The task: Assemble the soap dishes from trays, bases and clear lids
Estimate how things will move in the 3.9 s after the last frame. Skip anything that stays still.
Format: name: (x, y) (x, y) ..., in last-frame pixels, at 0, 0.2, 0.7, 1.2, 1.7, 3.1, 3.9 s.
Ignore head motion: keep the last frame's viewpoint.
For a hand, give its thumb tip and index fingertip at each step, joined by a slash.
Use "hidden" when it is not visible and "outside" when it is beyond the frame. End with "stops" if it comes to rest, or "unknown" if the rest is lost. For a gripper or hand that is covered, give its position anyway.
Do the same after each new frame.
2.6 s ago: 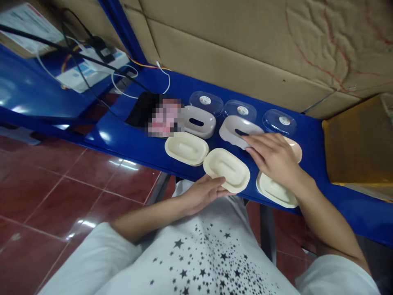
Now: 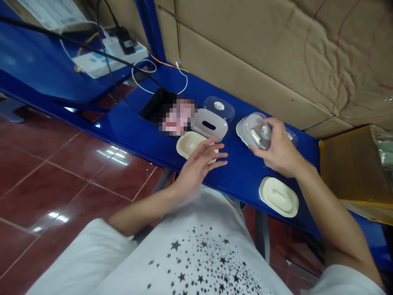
cream soap dish base: (194, 146) (198, 150) (197, 157) (190, 170) (204, 157) (206, 155) (207, 155)
grey oval slotted tray: (209, 125) (209, 125) (209, 125) (209, 125) (205, 141) (206, 148) (205, 149)
clear lid with sticker: (219, 108) (219, 108) (219, 108) (219, 108) (219, 108) (207, 142) (207, 143)
left hand: (214, 150)/(219, 140) (203, 169)/(207, 158) (178, 165)/(177, 158) (183, 162)/(190, 161) (182, 136)/(202, 139) (186, 134)/(210, 136) (185, 135)/(209, 137)
right hand: (250, 149)/(259, 122) (254, 138)/(260, 116) (204, 179)/(198, 162) (194, 189)/(191, 181) (215, 146)/(209, 142) (202, 155)/(202, 129) (205, 157)/(208, 129)

